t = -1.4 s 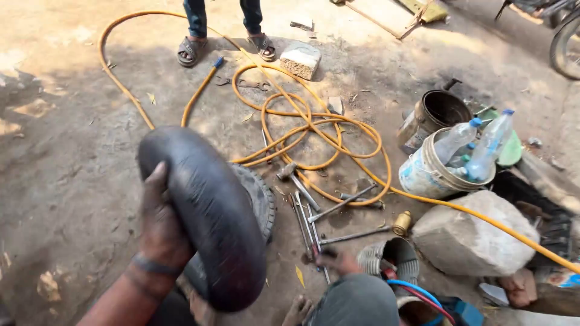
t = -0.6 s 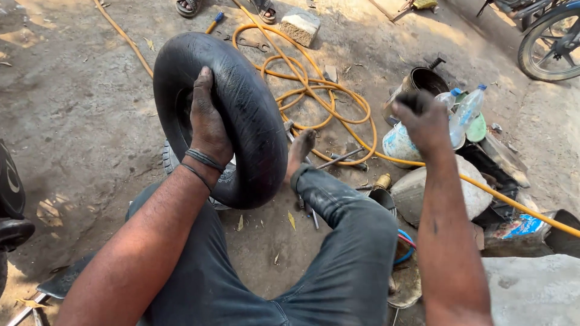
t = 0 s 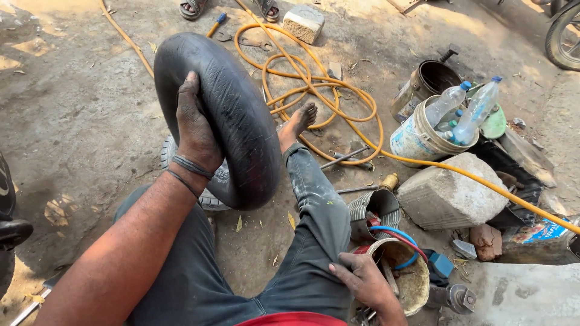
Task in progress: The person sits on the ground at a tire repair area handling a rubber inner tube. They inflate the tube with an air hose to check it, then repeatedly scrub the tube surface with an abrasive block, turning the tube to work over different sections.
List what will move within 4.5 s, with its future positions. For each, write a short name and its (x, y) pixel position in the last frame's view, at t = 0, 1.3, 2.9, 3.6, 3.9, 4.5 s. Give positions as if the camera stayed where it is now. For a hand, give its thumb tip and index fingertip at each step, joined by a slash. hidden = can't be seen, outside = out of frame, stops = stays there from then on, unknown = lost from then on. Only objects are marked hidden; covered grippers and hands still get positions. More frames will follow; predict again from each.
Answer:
black rubber inner tube: (228, 118) (201, 141) (217, 154) (196, 172) (207, 158) (207, 158)
left hand: (187, 70)/(225, 68) (180, 101)/(220, 98) (249, 156)/(244, 140) (255, 161)/(244, 148) (257, 196)/(259, 197) (278, 251)/(284, 244)

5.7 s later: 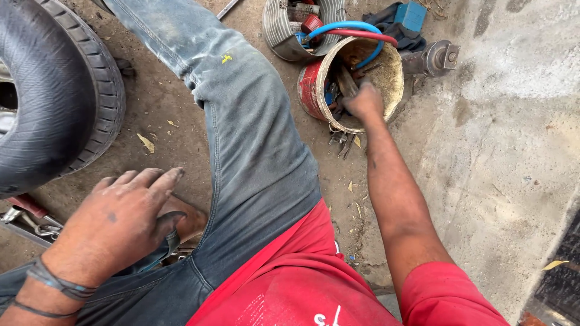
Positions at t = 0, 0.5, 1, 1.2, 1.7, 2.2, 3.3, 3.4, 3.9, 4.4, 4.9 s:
wooden block with sandpaper: (347, 83) (351, 69) (362, 21) (90, 62) (110, 76) (121, 68) (75, 96) (90, 88) (116, 93) (132, 72) (135, 68)
left hand: (173, 222)/(177, 169) (195, 211)/(190, 178) (211, 170)/(194, 105) (137, 130)/(100, 81) (132, 119)/(111, 113) (127, 108)/(112, 89) (32, 48)/(64, 58) (62, 71)/(68, 45) (110, 92)/(99, 48) (165, 122)/(98, 37) (181, 125)/(147, 86)
right hand: (345, 102)/(361, 89) (338, 86)/(355, 75) (318, 64)/(329, 24) (134, 104)/(111, 40) (125, 95)/(125, 64) (114, 80)/(111, 42) (42, 59)/(40, 69) (58, 46)/(57, 34) (91, 47)/(113, 35) (125, 8)/(130, 1) (132, 21)/outside

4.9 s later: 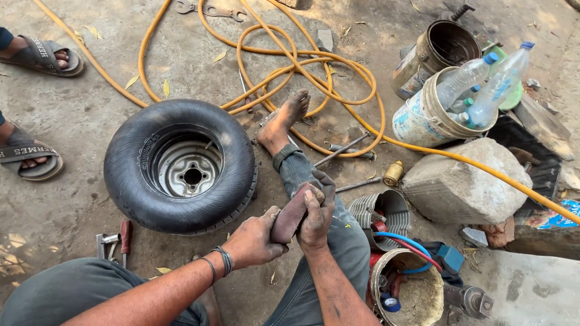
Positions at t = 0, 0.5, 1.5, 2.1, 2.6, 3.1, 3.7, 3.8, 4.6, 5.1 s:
wooden block with sandpaper: (295, 214) (287, 217) (288, 207) (287, 219) (284, 219) (283, 218) (274, 218) (279, 218) (290, 206) (281, 219)
left hand: (288, 253)/(279, 220) (296, 248)/(283, 245) (289, 230)/(266, 209) (279, 246)/(280, 226) (281, 256)/(279, 228) (293, 243)/(291, 228) (291, 245)/(285, 231) (293, 246)/(286, 237) (257, 215)/(250, 197) (221, 211)/(201, 186)
right hand: (308, 195)/(315, 173) (295, 197)/(293, 176) (313, 183)/(312, 179) (313, 184)/(307, 182) (306, 189)/(302, 189) (311, 183)/(300, 186) (289, 189)/(298, 172) (300, 186)/(307, 172) (299, 187)/(314, 164) (287, 191)/(284, 181)

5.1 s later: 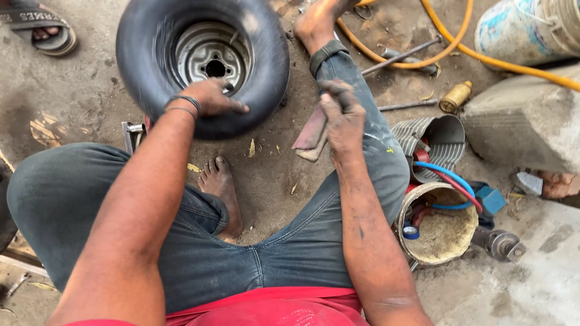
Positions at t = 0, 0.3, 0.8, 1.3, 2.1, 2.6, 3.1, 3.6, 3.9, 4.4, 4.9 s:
black rubber inner tube: (202, 56) (217, 69) (252, 75) (246, 82) (250, 84) (194, 71) (204, 77) stops
wooden block with sandpaper: (314, 129) (314, 135) (314, 132) (318, 134) (330, 142) (303, 138) (295, 143) (287, 148) stops
orange air hose: (449, 38) (449, 38) (449, 38) (449, 38) (449, 38) (449, 38) (449, 38) outside outside outside (346, 8)
left hand: (248, 113)/(227, 83) (265, 73)/(265, 78) (279, 84)/(282, 66) (292, 103)/(287, 64) (298, 128)/(287, 68) (235, 134)/(240, 98) (249, 122)/(255, 103) (220, 135)/(237, 84) (229, 135)/(242, 106) (250, 4)/outside (341, 107)/(335, 89)
right hand: (324, 99)/(323, 85) (320, 100)/(319, 93) (313, 102)/(322, 93) (302, 109)/(320, 96) (330, 97)/(331, 106) (296, 124)/(305, 111) (294, 115)/(296, 109) outside (294, 3)/outside (383, 9)/(387, 13) (403, 46)/(375, 28)

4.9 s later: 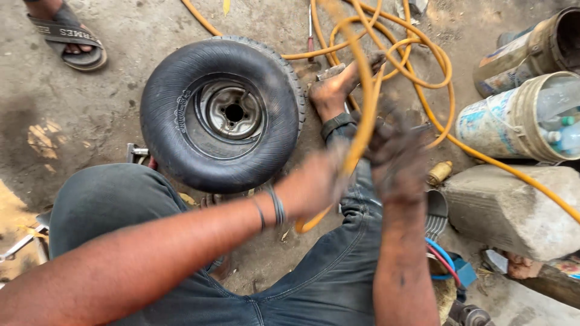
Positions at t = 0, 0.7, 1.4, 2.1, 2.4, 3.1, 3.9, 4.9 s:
black rubber inner tube: (219, 116) (219, 119) (341, 122) (306, 123) (310, 124) (306, 134) stops
orange air hose: (372, 100) (379, 70) (386, 63) (404, 44) (410, 41) (444, 44) (447, 41) (436, 43)
left hand: (352, 175)/(348, 157) (281, 63)/(258, 75) (329, 145)/(331, 122) (309, 118)/(315, 116) (317, 126)/(317, 116) (305, 157)/(302, 126) (304, 162)/(299, 125) (299, 159)/(297, 122)
right hand: (412, 136)/(388, 115) (547, 271)/(528, 264) unknown

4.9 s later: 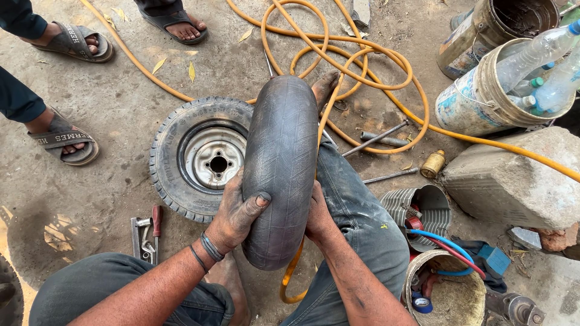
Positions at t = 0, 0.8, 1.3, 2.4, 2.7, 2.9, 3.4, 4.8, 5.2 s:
black rubber inner tube: (280, 170) (280, 169) (281, 164) (273, 168) (313, 167) (323, 167) (251, 168) (246, 195) (186, 198)
orange air hose: (342, 74) (342, 73) (347, 66) (361, 95) (299, 268) (312, 151) (307, 209) (277, 226) (316, 216)
left hand: (265, 202)/(266, 163) (262, 199)/(266, 161) (260, 188)/(276, 165) (283, 194)/(271, 168) (301, 185)/(286, 138) (294, 242)/(303, 176) (286, 174)/(263, 152) (277, 177)/(266, 164) (255, 170)/(234, 165)
right hand: (286, 187)/(277, 185) (289, 184)/(278, 180) (285, 176)/(273, 177) (275, 168)/(277, 149) (309, 152)/(301, 144) (331, 159)/(317, 155) (332, 148)/(317, 152) (319, 156)/(292, 151) (273, 219)/(275, 206)

